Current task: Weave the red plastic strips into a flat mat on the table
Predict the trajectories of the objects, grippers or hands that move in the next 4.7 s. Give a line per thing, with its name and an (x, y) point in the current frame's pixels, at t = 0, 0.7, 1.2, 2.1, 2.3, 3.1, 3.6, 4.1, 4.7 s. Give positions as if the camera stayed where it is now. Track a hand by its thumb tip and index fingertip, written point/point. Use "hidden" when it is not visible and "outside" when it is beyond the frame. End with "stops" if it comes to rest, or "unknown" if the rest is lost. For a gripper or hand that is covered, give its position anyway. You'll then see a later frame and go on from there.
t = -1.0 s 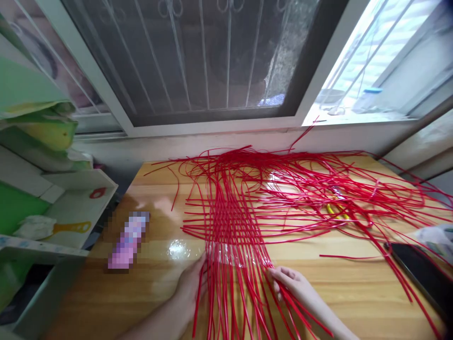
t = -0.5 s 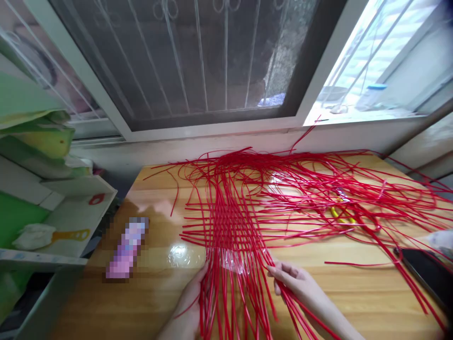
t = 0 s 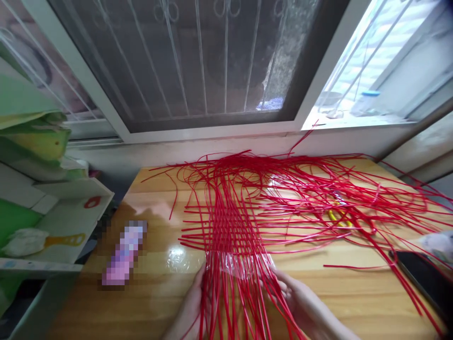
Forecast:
woven red plastic mat: (232, 236) (224, 230) (220, 229) (236, 315) (234, 318) (235, 326) (237, 313) (236, 306) (236, 308)
right hand: (267, 268)/(261, 271) (251, 249)/(253, 255) (254, 242)/(251, 247) outside outside outside/(245, 330) (265, 262)/(252, 253) (260, 267)/(246, 258) (254, 266)/(244, 261)

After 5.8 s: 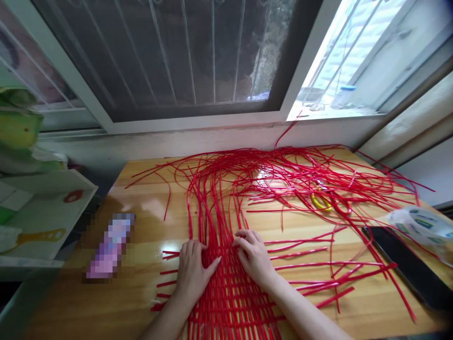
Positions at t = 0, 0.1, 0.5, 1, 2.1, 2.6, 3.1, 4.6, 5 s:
single red plastic strip: hidden hidden hidden hidden (299, 221) (301, 232) (303, 241) (301, 241) (306, 232)
left hand: (216, 256)/(207, 250) (216, 257)/(209, 246) (222, 266)/(217, 253) (224, 269)/(220, 249) (247, 237)/(240, 220) (246, 233)/(240, 218) (242, 233)/(241, 227) (246, 235)/(245, 226) (249, 237)/(244, 224)
right hand: (243, 249)/(232, 245) (241, 251)/(229, 242) (234, 261)/(222, 248) (250, 231)/(244, 223) (245, 226)/(241, 227) (250, 223)/(249, 230) (252, 224)/(246, 226) (247, 232)/(237, 228) (258, 222)/(258, 226)

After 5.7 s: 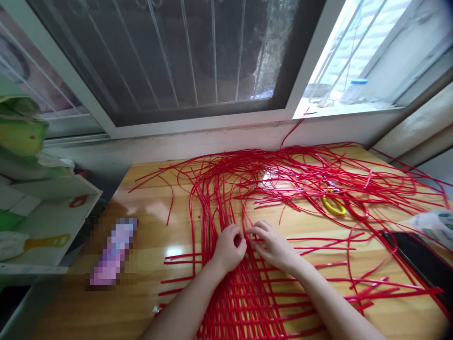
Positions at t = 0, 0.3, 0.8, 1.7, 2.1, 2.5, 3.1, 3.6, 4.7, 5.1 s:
single red plastic strip: (313, 239) (311, 245) (310, 245) (309, 247) (305, 242) (304, 242) (305, 242) (305, 243) (296, 235) (295, 234)
left hand: (243, 239)/(244, 242) (238, 227)/(244, 233) (245, 232)/(244, 233) (234, 232)/(238, 227) (226, 225)/(228, 223) (224, 228)/(229, 220) (233, 226)/(232, 224) (237, 232)/(236, 230) (224, 231)/(225, 235) (225, 232)/(230, 231)
right hand: (255, 240)/(248, 234) (250, 242)/(247, 243) (250, 234)/(250, 238) (254, 237)/(248, 227) (237, 233)/(235, 234) (239, 230)/(237, 233) (239, 230)/(239, 235) (241, 232)/(239, 233) (235, 230)/(234, 232) (234, 232)/(233, 234)

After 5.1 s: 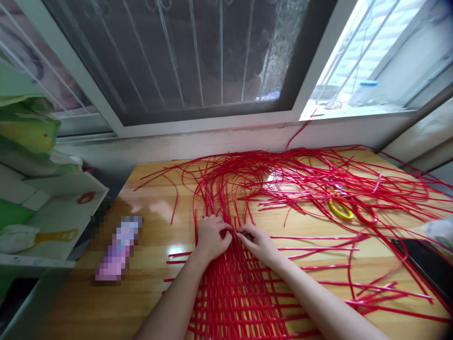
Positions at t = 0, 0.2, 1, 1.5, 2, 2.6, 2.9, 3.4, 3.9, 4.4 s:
single red plastic strip: (301, 237) (302, 243) (305, 248) (306, 251) (306, 252) (302, 247) stops
left hand: (229, 232)/(233, 231) (231, 231)/(234, 224) (231, 223)/(226, 215) (229, 226)/(230, 224) (225, 224)/(230, 220) (220, 228)/(221, 221) (225, 231)/(227, 229) (226, 231)/(228, 232) (228, 234)/(234, 230) (227, 224)/(225, 219)

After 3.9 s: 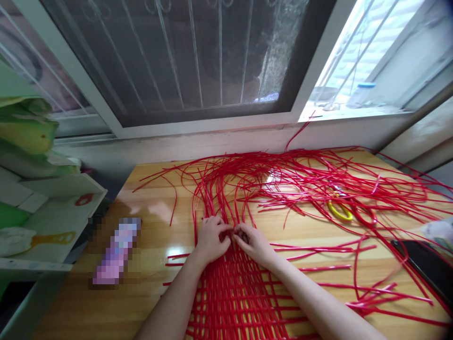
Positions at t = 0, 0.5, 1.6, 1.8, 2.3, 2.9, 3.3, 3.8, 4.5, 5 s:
single red plastic strip: (302, 247) (303, 249) (304, 253) (304, 255) (297, 247) (294, 246) (293, 246) (291, 239) (290, 243) (294, 251)
left hand: (228, 236)/(234, 232) (227, 226)/(225, 221) (223, 230)/(230, 231) (227, 230)/(233, 229) (217, 229)/(224, 220) (219, 231)/(221, 224) (231, 248)/(227, 239) (226, 241)/(224, 229) (227, 236)/(225, 220) (226, 233)/(223, 222)
right hand: (236, 236)/(234, 237) (234, 235)/(231, 236) (237, 231)/(237, 234) (238, 236)/(236, 237) (237, 241)/(231, 231) (231, 233)/(229, 235) (231, 233)/(231, 237) (232, 237)/(230, 239) (232, 233)/(230, 235) (231, 228)/(229, 230)

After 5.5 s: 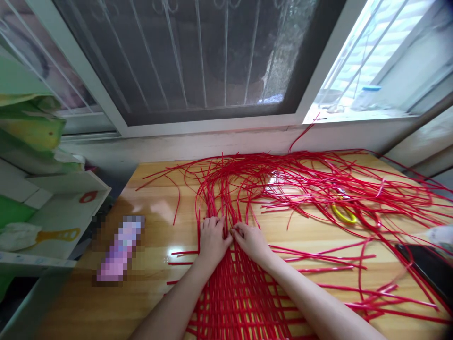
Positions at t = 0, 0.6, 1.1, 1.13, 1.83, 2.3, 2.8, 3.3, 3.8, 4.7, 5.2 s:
single red plastic strip: (299, 253) (299, 252) (298, 253) (298, 253) (290, 242) (285, 235) (286, 238) stops
left hand: (229, 233)/(226, 218) (227, 231)/(225, 220) (226, 236)/(230, 229) (225, 235)/(230, 230) (218, 232)/(220, 221) (217, 235)/(216, 226) (217, 232)/(221, 227) (218, 229)/(219, 226) (219, 225)/(214, 212) (215, 232)/(210, 222) (216, 231)/(212, 225)
right hand: (234, 230)/(232, 231) (234, 230)/(233, 232) (235, 229)/(234, 231) (235, 230)/(235, 231) (235, 240)/(229, 231) (226, 244)/(221, 238) (227, 238)/(225, 240) (227, 238)/(225, 240) (228, 235)/(227, 237) (230, 241)/(225, 234) (224, 241)/(222, 241)

